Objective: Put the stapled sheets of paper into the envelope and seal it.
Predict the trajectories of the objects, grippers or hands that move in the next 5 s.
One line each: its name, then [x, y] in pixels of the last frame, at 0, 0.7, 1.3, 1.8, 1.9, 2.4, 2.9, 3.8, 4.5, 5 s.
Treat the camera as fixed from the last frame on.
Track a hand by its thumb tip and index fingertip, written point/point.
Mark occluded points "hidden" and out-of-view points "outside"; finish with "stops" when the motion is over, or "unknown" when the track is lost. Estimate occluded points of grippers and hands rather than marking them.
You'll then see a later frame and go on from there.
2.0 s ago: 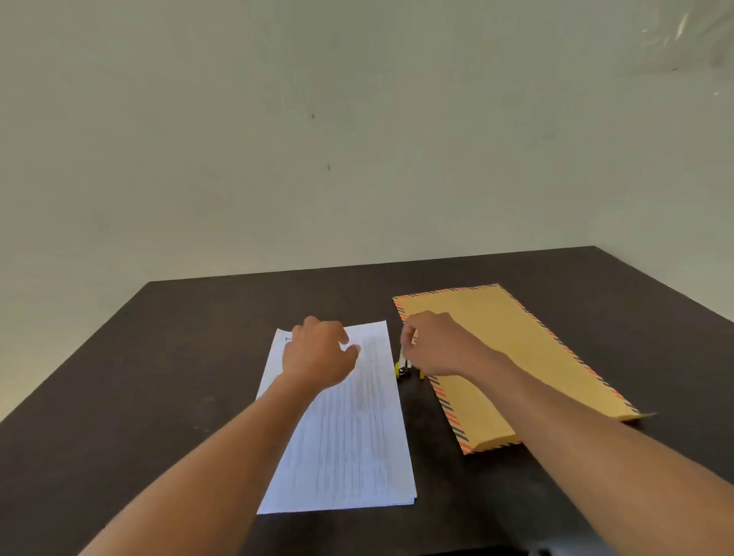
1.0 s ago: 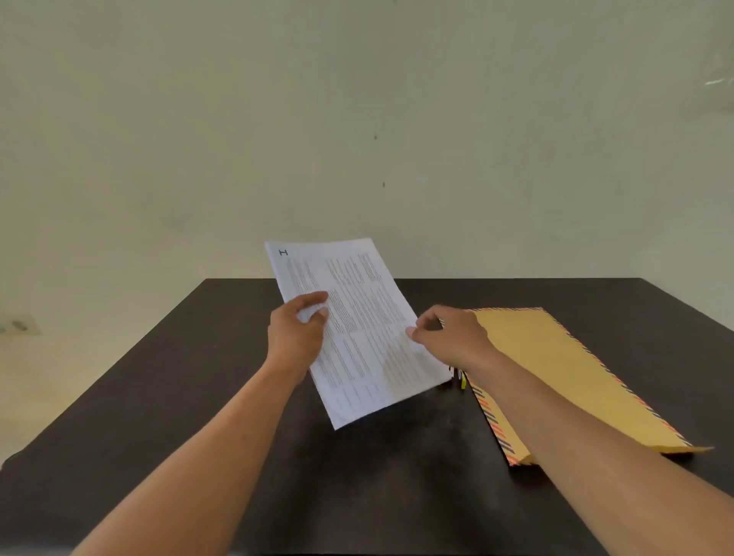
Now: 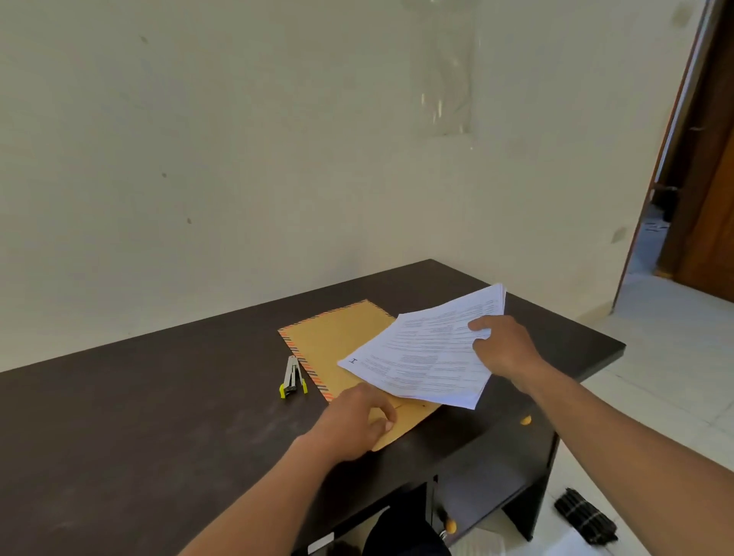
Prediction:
stapled white paper sheets: [431, 350] [481, 336] [504, 345] [443, 370] [435, 375] [418, 376] [400, 384] hidden hidden hidden
brown airmail envelope: [353, 355] [360, 349] [369, 353] [376, 349] [373, 347] [381, 343] [380, 348] [389, 359] [438, 377] [429, 460]
left hand: [391, 423]/[396, 422] [383, 400]/[375, 373] [402, 408]/[385, 356] [429, 414]/[411, 360] [426, 418]/[411, 364] [428, 426]/[408, 362] [420, 432]/[402, 363] [348, 398]/[344, 396] [353, 408]/[349, 387] [328, 395]/[327, 390]
right hand: [484, 341]/[475, 322] [541, 334]/[535, 326] [573, 342]/[570, 335] [496, 362]/[488, 342] [475, 367]/[467, 346] [442, 369]/[439, 365] [432, 365]/[428, 365] [388, 405]/[403, 401] [390, 396]/[388, 384] [363, 407]/[387, 403]

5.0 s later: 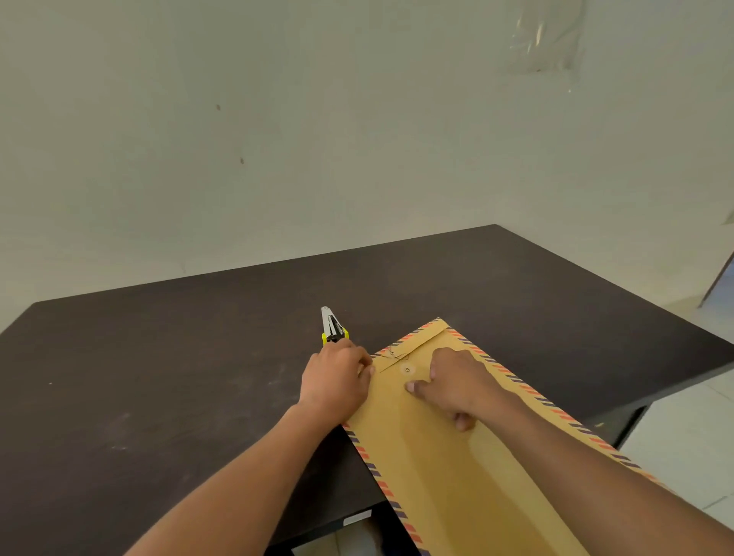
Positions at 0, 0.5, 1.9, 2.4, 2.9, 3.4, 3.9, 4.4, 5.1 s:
brown airmail envelope: [487, 459] [473, 456] [457, 451] [462, 449] [460, 456] [464, 449] stops
left hand: [373, 362]/[371, 357] [372, 363]/[369, 349] [365, 370]/[360, 369] [364, 365]/[360, 362] [363, 368]/[386, 353] [372, 368]/[387, 355] [373, 368]/[395, 348] [372, 371]/[398, 348] [375, 375]/[401, 342]
right hand: [410, 382]/[437, 381] [404, 355]/[409, 350] [377, 346]/[378, 355] [409, 328]/[403, 336] [428, 337]/[423, 345] [416, 322]/[420, 334] [445, 332]/[478, 351] [442, 360]/[444, 364] [460, 349]/[455, 355]

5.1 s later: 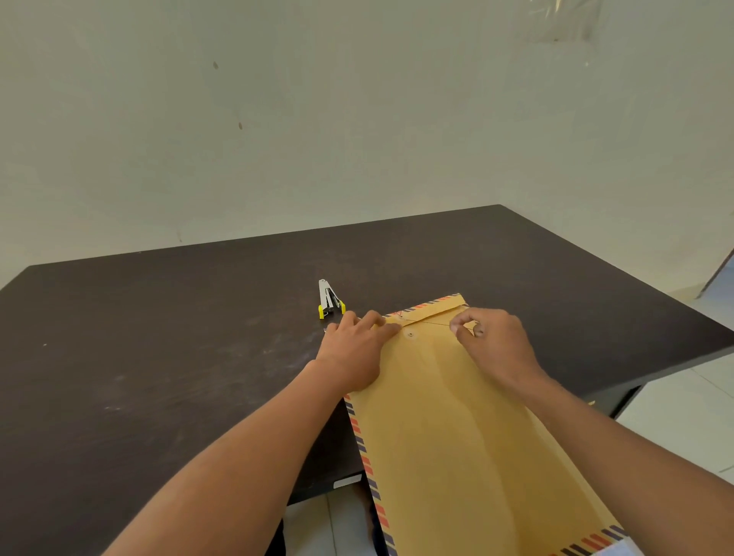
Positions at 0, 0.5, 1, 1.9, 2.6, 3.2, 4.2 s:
brown airmail envelope: [454, 420] [455, 422] [441, 426] [441, 432] [437, 433] [436, 428] [441, 427]
left hand: [371, 349]/[399, 318] [372, 350]/[399, 317] [365, 345]/[377, 339] [365, 345]/[378, 342] [365, 342]/[379, 336] [370, 348]/[385, 336] [373, 348]/[387, 337]
right hand: [457, 326]/[452, 332] [442, 344]/[433, 351] [389, 330]/[383, 336] [418, 321]/[428, 323] [443, 368]/[437, 370] [399, 340]/[396, 347] [423, 316]/[425, 322]

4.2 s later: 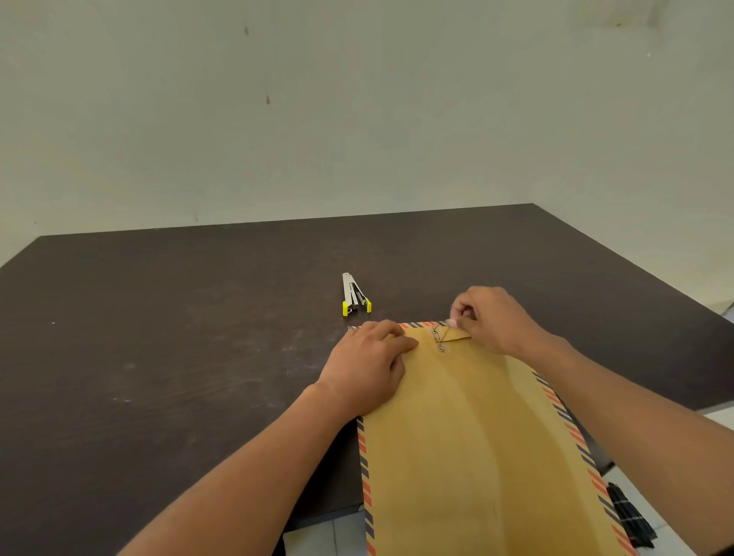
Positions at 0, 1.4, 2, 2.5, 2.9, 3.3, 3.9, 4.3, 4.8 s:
brown airmail envelope: [470, 445] [469, 440] [468, 439] [470, 440] [467, 440] [469, 446] [476, 438] [465, 336] [410, 292]
left hand: [400, 353]/[415, 341] [402, 357]/[415, 334] [399, 357]/[413, 343] [401, 357]/[415, 346] [400, 356]/[413, 342] [404, 352]/[408, 339] [399, 347]/[407, 331] [434, 311]/[421, 315] [358, 374]/[360, 339]
right hand: [454, 321]/[456, 327] [436, 328]/[437, 342] [436, 323]/[443, 326] [433, 326]/[432, 338] [442, 314]/[442, 321] [495, 332]/[503, 321] [522, 332]/[505, 326] [539, 250]/[540, 238] [533, 265]/[539, 248]

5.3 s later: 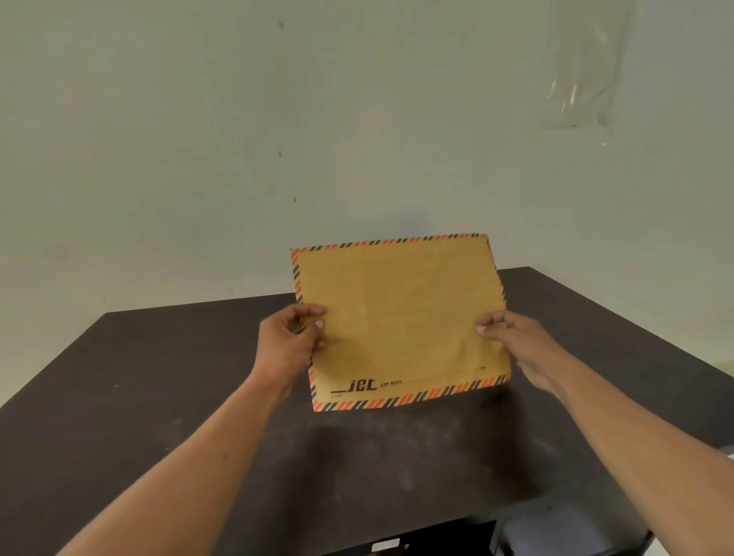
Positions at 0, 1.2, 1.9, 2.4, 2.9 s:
brown airmail envelope: [401, 321] [410, 302] [416, 302] stops
small silver and yellow stapler: [367, 351] [367, 351] [367, 351] [351, 336] [316, 299]
left hand: [319, 323]/[324, 314] [364, 302]/[354, 291] [342, 331]/[331, 320] [312, 348]/[303, 331] [292, 318]/[284, 306]
right hand: [476, 333]/[478, 327] [463, 296]/[463, 287] [379, 322]/[381, 324] [350, 345]/[350, 334] [308, 303]/[315, 294]

